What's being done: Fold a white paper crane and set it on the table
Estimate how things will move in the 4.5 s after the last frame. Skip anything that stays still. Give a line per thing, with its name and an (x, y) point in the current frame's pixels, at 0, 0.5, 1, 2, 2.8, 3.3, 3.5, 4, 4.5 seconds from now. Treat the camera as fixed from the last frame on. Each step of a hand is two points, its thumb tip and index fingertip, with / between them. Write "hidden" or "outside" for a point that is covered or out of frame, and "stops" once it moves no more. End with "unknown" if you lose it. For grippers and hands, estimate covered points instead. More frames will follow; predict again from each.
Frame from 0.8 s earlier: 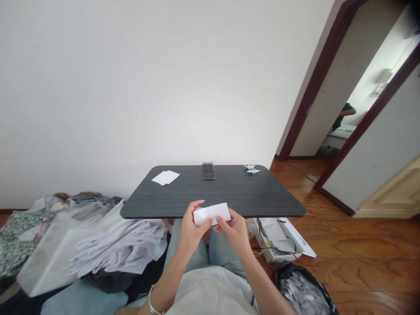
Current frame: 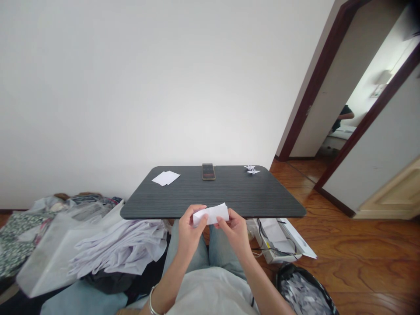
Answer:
left hand: (207, 215)/(206, 210) (207, 215)/(206, 211) (209, 217)/(206, 208) (205, 213)/(204, 209) (206, 215)/(204, 211) (209, 216)/(195, 198) (212, 218)/(197, 198) stops
right hand: (217, 217)/(218, 219) (218, 216)/(225, 210) (215, 217)/(217, 215) (219, 213)/(218, 211) (221, 213)/(226, 212) (221, 213)/(221, 216) (222, 213)/(222, 215) (218, 216)/(220, 217) (215, 220)/(215, 217)

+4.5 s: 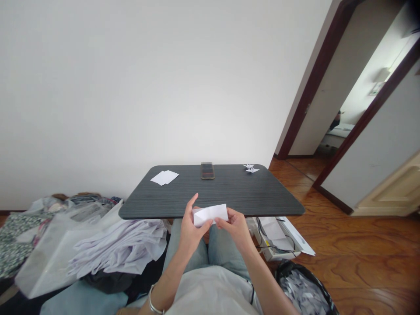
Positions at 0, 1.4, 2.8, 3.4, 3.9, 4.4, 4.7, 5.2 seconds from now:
left hand: (212, 219)/(197, 195) (212, 218)/(201, 200) (210, 220)/(196, 197) (203, 218)/(192, 197) (213, 223)/(209, 211) (206, 221)/(202, 206) (201, 218)/(199, 203) (211, 220)/(212, 222)
right hand: (215, 218)/(215, 216) (216, 217)/(217, 216) (217, 214)/(218, 217) (220, 212)/(221, 215) (216, 215)/(216, 218) (217, 214)/(218, 218) (219, 213)/(220, 216) (213, 220)/(215, 216)

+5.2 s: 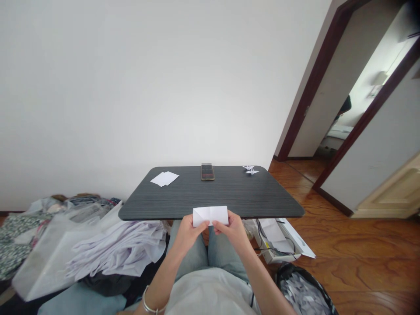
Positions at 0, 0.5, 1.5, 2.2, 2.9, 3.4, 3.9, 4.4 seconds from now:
right hand: (212, 222)/(214, 218) (213, 225)/(216, 213) (219, 220)/(224, 209) (221, 213)/(219, 215) (217, 215)/(215, 224) (219, 214)/(215, 225) (220, 212)/(216, 221) (211, 222)/(213, 229)

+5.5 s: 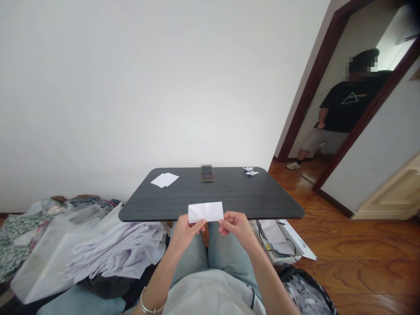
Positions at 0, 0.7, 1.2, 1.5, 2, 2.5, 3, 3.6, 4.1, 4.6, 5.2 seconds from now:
left hand: (206, 219)/(204, 227) (207, 219)/(205, 226) (206, 216)/(207, 228) (208, 220)/(208, 230) (206, 218)/(204, 212) (203, 214)/(197, 206) (212, 223)/(199, 198) (203, 219)/(191, 198) (200, 219)/(187, 197) (205, 218)/(205, 211) (205, 222)/(205, 223)
right hand: (218, 220)/(221, 224) (220, 217)/(220, 223) (219, 214)/(219, 224) (219, 215)/(219, 225) (217, 215)/(216, 225) (221, 212)/(217, 225) stops

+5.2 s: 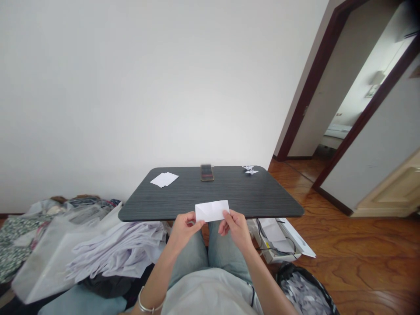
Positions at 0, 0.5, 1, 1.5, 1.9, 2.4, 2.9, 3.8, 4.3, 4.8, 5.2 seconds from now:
white origami paper: (212, 211) (209, 213) (206, 215) (203, 213) (209, 217) (205, 215) (204, 215) (208, 212) (209, 215) (210, 216) (205, 213)
left hand: (206, 221)/(206, 223) (206, 216)/(207, 219) (208, 217)/(205, 225) (205, 216)/(202, 222) (210, 219)/(206, 222) (205, 216)/(201, 221) (208, 218)/(204, 216) (192, 207)/(196, 204) (206, 220)/(206, 211) (204, 216)/(201, 217) (194, 209)/(188, 216)
right hand: (223, 210)/(221, 223) (220, 212)/(218, 224) (214, 220)/(217, 226) (221, 215)/(222, 219) (210, 225)/(212, 230) (215, 223)/(219, 227) (217, 218)/(220, 224) (221, 213)/(223, 219) (222, 212)/(223, 217) (220, 212)/(216, 218) (220, 216)/(218, 221)

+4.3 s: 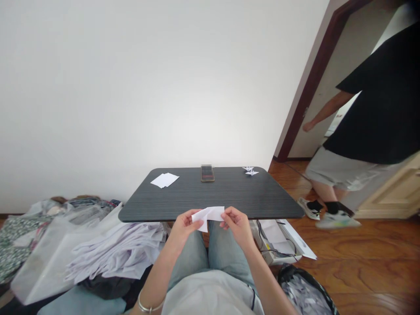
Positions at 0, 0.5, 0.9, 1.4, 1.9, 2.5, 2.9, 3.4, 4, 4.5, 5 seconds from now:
white origami paper: (208, 215) (210, 216) (205, 214) (203, 215) (205, 214) (206, 224) (210, 207) (210, 212) (210, 213) (211, 215) (210, 222)
left hand: (205, 221)/(205, 212) (204, 217)/(200, 218) (193, 210)/(187, 217) (197, 211)/(198, 212) (200, 213)/(199, 218) (197, 217)/(199, 215) (190, 209)/(189, 196) (200, 216)/(197, 199) (202, 217)/(201, 205) stops
right hand: (221, 213)/(223, 218) (220, 212)/(216, 218) (219, 216)/(218, 222) (218, 218)/(218, 226) (220, 214)/(221, 221) (224, 214)/(219, 212) (224, 215)/(225, 207) (220, 221)/(221, 207) (219, 220)/(219, 208) (224, 215)/(221, 206) (218, 225)/(216, 211)

